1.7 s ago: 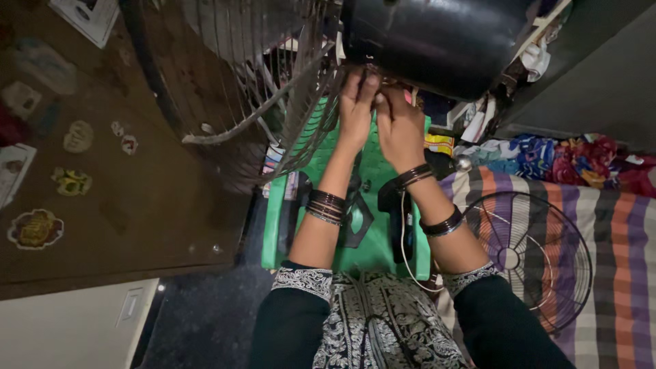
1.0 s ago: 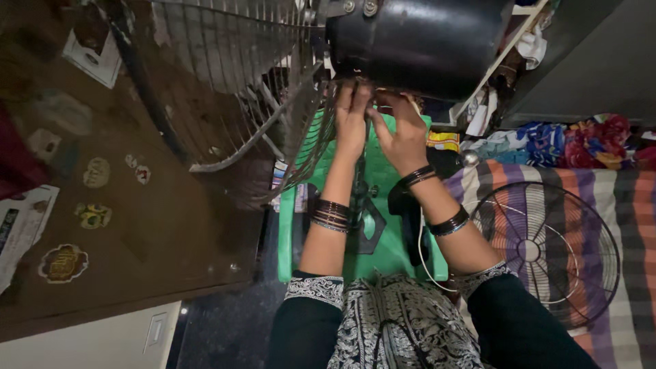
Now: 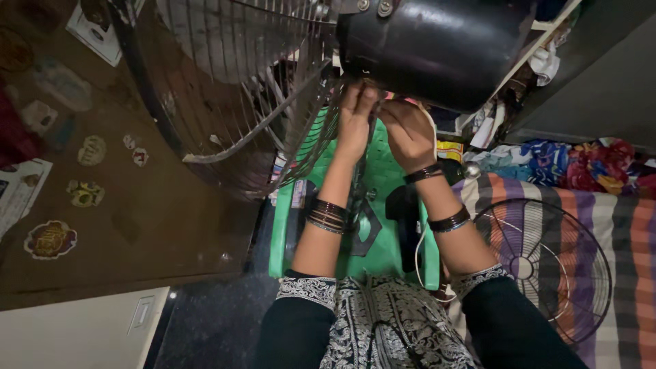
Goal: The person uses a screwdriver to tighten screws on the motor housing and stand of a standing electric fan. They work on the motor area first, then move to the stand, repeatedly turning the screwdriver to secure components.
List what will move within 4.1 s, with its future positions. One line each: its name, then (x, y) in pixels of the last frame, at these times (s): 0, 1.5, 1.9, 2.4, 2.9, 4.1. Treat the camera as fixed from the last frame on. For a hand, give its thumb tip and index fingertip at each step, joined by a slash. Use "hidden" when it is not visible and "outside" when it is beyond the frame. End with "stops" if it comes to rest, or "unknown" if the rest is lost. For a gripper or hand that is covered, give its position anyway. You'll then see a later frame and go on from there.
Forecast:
left hand: (370, 94)/(374, 84) (372, 90)/(377, 83) (373, 91)/(377, 84) (373, 88)/(377, 85) (375, 90)/(379, 87) (444, 160)/(431, 145)
right hand: (386, 117)/(380, 109) (377, 112)/(381, 102) (377, 110)/(379, 100) (377, 114)/(386, 100) (382, 110)/(382, 103) (441, 162)/(445, 157)

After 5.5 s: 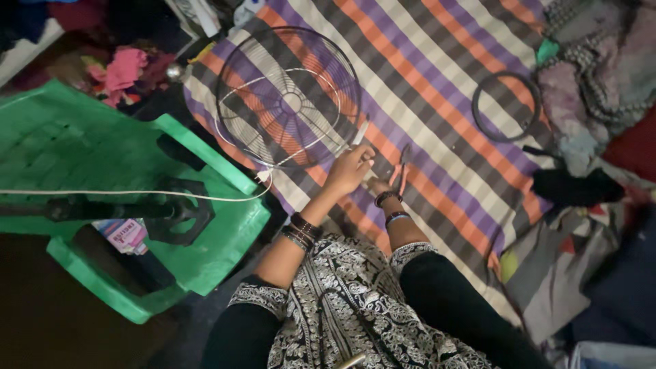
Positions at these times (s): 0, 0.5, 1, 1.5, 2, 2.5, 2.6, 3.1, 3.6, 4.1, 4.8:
flat metal blade screwdriver: hidden hidden (243, 122) (28, 172) outside outside outside outside outside outside outside
left hand: (371, 163)/(370, 156) (360, 150)/(360, 142) (205, 149)/(201, 130) outside outside outside outside outside outside outside outside
right hand: (358, 169)/(357, 176) (360, 134)/(355, 132) (249, 128)/(248, 117) (39, 199)/(27, 175) outside outside outside outside outside outside outside

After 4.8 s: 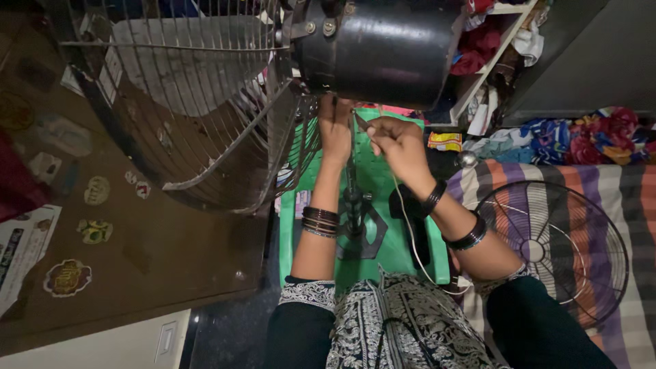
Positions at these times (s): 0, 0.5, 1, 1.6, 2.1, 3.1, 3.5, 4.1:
flat metal blade screwdriver: (363, 123) (361, 126) (366, 122) (357, 118) (355, 114) (354, 123) (357, 140) (366, 119)
right hand: (372, 130)/(368, 135) (372, 129)/(358, 129) (374, 135)/(369, 127) (371, 131)/(362, 117) (370, 129)/(361, 114) (358, 133)/(353, 124) (358, 130)/(351, 132) (368, 130)/(359, 126)

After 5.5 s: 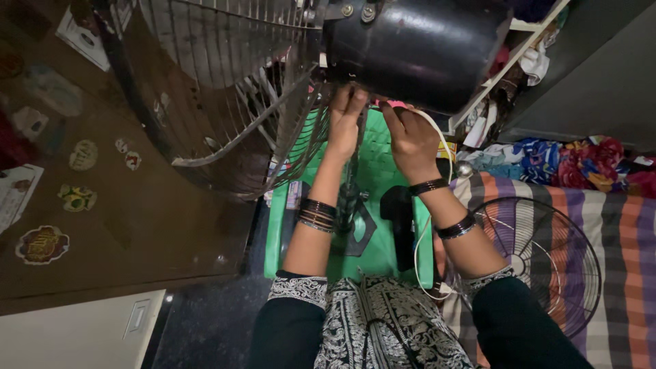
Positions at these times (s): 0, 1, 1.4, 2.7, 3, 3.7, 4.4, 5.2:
flat metal blade screwdriver: (378, 105) (375, 108) (377, 135) (365, 117) (369, 117) (373, 102) (375, 103) (371, 108)
right hand: (397, 117)/(384, 100) (391, 122)/(382, 105) (376, 128)/(366, 131) (381, 127)/(373, 117) (384, 125)/(379, 117) (389, 121)/(380, 104) (392, 120)/(381, 100) (384, 125)/(377, 109)

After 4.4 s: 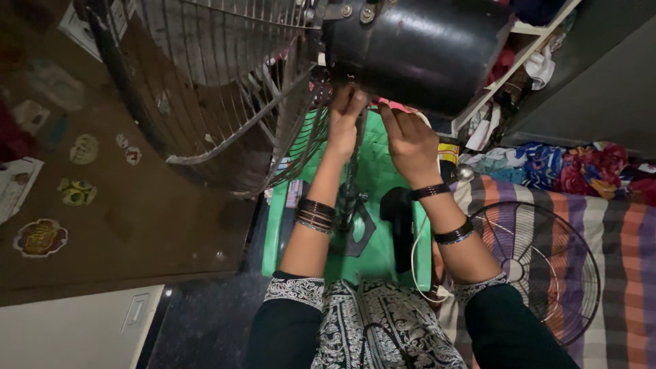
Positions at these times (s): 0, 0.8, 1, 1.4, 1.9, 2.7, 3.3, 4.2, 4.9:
flat metal blade screwdriver: (376, 106) (372, 110) (371, 116) (368, 142) (367, 118) (370, 108) (371, 109) (366, 115) (380, 111)
right hand: (393, 123)/(382, 103) (385, 127)/(378, 111) (379, 131)/(373, 116) (366, 128)/(358, 135) (376, 125)/(372, 118) (383, 120)/(378, 105) (383, 125)/(376, 110) (371, 125)/(367, 123) (392, 121)/(390, 112)

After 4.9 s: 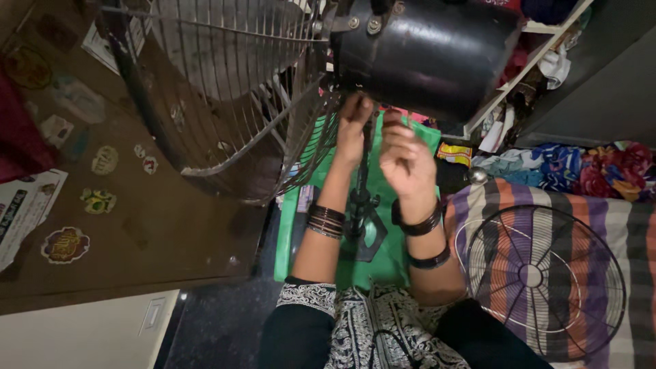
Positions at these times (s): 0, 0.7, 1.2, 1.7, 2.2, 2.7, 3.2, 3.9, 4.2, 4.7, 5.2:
flat metal blade screwdriver: (390, 118) (381, 114) (379, 113) (380, 112) (381, 116) (373, 124) (373, 117) (389, 125) (385, 120) (381, 117) (374, 136)
left hand: (368, 101)/(371, 97) (364, 104)/(370, 95) (367, 103)/(371, 99) (366, 103)/(371, 94) (366, 105)/(372, 101) (363, 101)/(370, 96) (365, 101)/(368, 89) (365, 100)/(365, 83) (364, 101)/(368, 86) (367, 100)/(370, 94) (366, 100)/(371, 99)
right hand: (401, 127)/(399, 118) (393, 129)/(385, 114) (388, 125)/(383, 113) (396, 130)/(384, 111) (389, 134)/(383, 116) (376, 128)/(370, 138) (384, 124)/(379, 124) (391, 128)/(384, 123) (387, 121)/(390, 116) (386, 122)/(386, 114) (378, 149)/(379, 148)

